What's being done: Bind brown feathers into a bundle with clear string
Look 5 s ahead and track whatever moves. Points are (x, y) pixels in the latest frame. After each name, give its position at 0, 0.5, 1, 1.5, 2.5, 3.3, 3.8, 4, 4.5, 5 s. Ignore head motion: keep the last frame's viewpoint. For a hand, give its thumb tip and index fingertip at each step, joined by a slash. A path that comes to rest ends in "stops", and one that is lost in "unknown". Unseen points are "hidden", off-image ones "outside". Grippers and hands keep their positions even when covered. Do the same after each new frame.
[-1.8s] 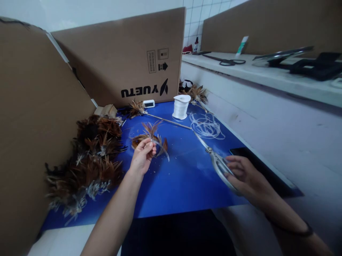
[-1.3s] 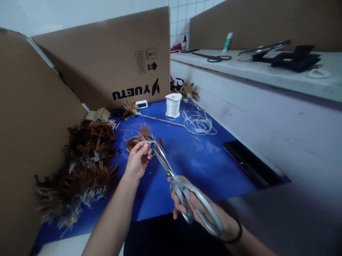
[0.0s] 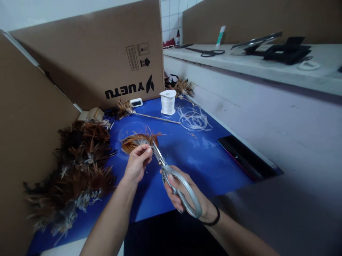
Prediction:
large silver scissors: (168, 171) (185, 156) (195, 152) (199, 151) stops
small tied brown feather bundle: (149, 139) (144, 136) (115, 134) (82, 186) hidden hidden hidden hidden hidden hidden
fanned brown feather bundle: hidden hidden hidden hidden hidden (149, 140) (155, 138) (157, 137) (157, 138) (155, 140)
short piece of clear string: (164, 156) (159, 157) (159, 157) (159, 157) (161, 137) (165, 133) stops
left hand: (152, 149)/(150, 149) (148, 147)/(147, 147) (112, 151)/(111, 150) (75, 203)/(73, 199) (149, 154)/(149, 150) (146, 147)/(147, 151) (152, 149)/(153, 151) (153, 149)/(157, 155) (153, 149)/(155, 159) (151, 149)/(154, 158)
right hand: (167, 175)/(167, 178) (187, 166)/(186, 154) (199, 160)/(201, 153) (186, 169)/(186, 159) (167, 143)/(167, 144) (169, 139)/(167, 138) (154, 144)/(163, 149) (154, 144)/(162, 150) (153, 148)/(156, 153) (153, 148)/(156, 153)

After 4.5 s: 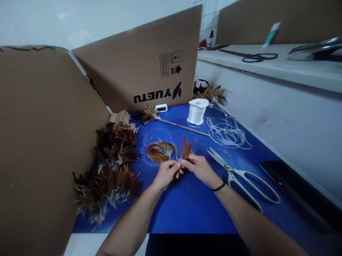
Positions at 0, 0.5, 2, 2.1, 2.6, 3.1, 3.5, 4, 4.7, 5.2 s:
fanned brown feather bundle: (185, 151) (183, 152) (180, 153) (179, 153) (179, 153) (162, 144) (160, 144) (163, 145) (168, 146) (168, 147)
left hand: (181, 162)/(182, 172) (180, 161)/(181, 170) (179, 162)/(179, 166) (179, 162)/(178, 166) (179, 162)/(179, 169) (166, 153)/(166, 154) (166, 153)/(166, 154) (169, 154)/(169, 155) (169, 155)/(169, 155) (168, 156)/(169, 158)
right hand: (181, 161)/(183, 165) (181, 160)/(183, 166) (181, 160)/(183, 164) (181, 160)/(182, 163) (182, 160)/(184, 164) (185, 158)/(183, 158) (178, 155)/(179, 156) (179, 148)/(181, 147) (175, 150)/(176, 150) (174, 152)/(175, 152)

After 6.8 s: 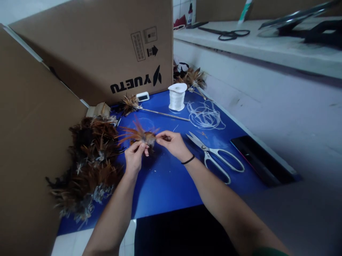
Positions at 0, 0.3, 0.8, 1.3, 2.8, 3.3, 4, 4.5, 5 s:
fanned brown feather bundle: (138, 134) (135, 134) (145, 135) (146, 135) (128, 131) (129, 131) (142, 135) (146, 136) (150, 138)
left hand: (145, 144)/(147, 145) (143, 143)/(143, 142) (149, 145)/(150, 145) (150, 146)/(151, 147) (136, 140)/(136, 140) (137, 141)/(137, 140) (149, 145)/(151, 146) (151, 146)/(151, 146) (153, 147)/(154, 149)
right hand: (157, 142)/(156, 140) (152, 147)/(151, 144) (151, 148)/(152, 146) (152, 147)/(153, 146) (159, 153)/(158, 155) (156, 153)/(155, 148) (156, 140)/(160, 142) (156, 140)/(159, 143) (155, 142)/(157, 144)

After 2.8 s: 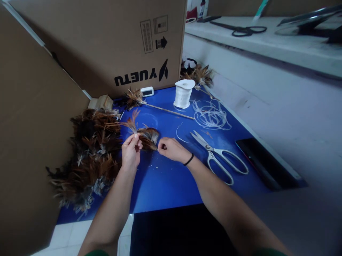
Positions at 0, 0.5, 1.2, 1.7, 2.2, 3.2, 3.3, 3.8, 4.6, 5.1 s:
fanned brown feather bundle: (132, 125) (133, 125) (146, 130) (150, 132) (154, 134) (153, 133) (154, 134) (154, 133) (151, 132) (149, 131)
left hand: (140, 135)/(139, 135) (140, 136)/(141, 135) (153, 141)/(154, 142) (154, 142)/(155, 142) (157, 143)/(157, 145) (157, 143)/(159, 145) (156, 143)/(158, 144) (156, 144)/(157, 145) (153, 142)/(155, 144) (152, 142)/(154, 143)
right hand: (161, 149)/(160, 151) (159, 149)/(158, 145) (161, 136)/(165, 138) (161, 136)/(164, 139) (159, 138)/(161, 140) (156, 139)/(157, 141) (156, 139)/(157, 141) (156, 139)/(157, 141) (156, 145)/(153, 139) (158, 146)/(157, 141)

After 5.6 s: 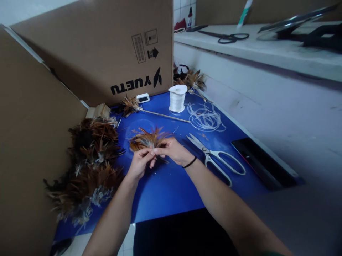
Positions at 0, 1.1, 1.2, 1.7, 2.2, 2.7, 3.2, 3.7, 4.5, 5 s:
left hand: (155, 152)/(156, 156) (154, 151)/(153, 152) (154, 150)/(153, 152) (153, 149)/(156, 154) (153, 150)/(153, 156) (153, 149)/(155, 156) (149, 148)/(151, 150) (147, 146)/(149, 147) (151, 147)/(152, 153) (152, 148)/(153, 152)
right hand: (153, 151)/(152, 150) (154, 146)/(158, 150) (153, 146)/(157, 150) (152, 146)/(156, 151) (151, 149)/(153, 149) (151, 149)/(152, 146) (153, 150)/(151, 149) (157, 144)/(153, 145) (156, 146)/(155, 148) (156, 147)/(154, 148)

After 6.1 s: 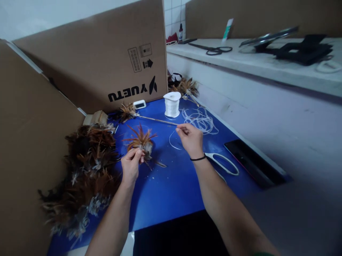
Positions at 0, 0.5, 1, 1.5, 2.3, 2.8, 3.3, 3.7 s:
fanned brown feather bundle: (142, 139) (142, 140) (142, 140) (145, 142) (148, 144) (158, 147) (172, 162) (155, 143)
short piece of clear string: (170, 139) (167, 138) (153, 148) (152, 153) (155, 152) (153, 157) (161, 161) (152, 154)
left hand: (141, 151)/(144, 152) (143, 151)/(145, 152) (143, 151)/(146, 152) (146, 152)/(147, 153) (149, 153)/(150, 154) (153, 157)/(156, 159) (160, 165)/(164, 169) (150, 156)/(153, 157)
right hand: (177, 130)/(176, 129) (169, 141)/(168, 143) (158, 152)/(159, 152) (157, 156)/(158, 156) (161, 152)/(161, 153) (157, 156)/(157, 160) (158, 155)/(158, 156) (155, 158)/(155, 160)

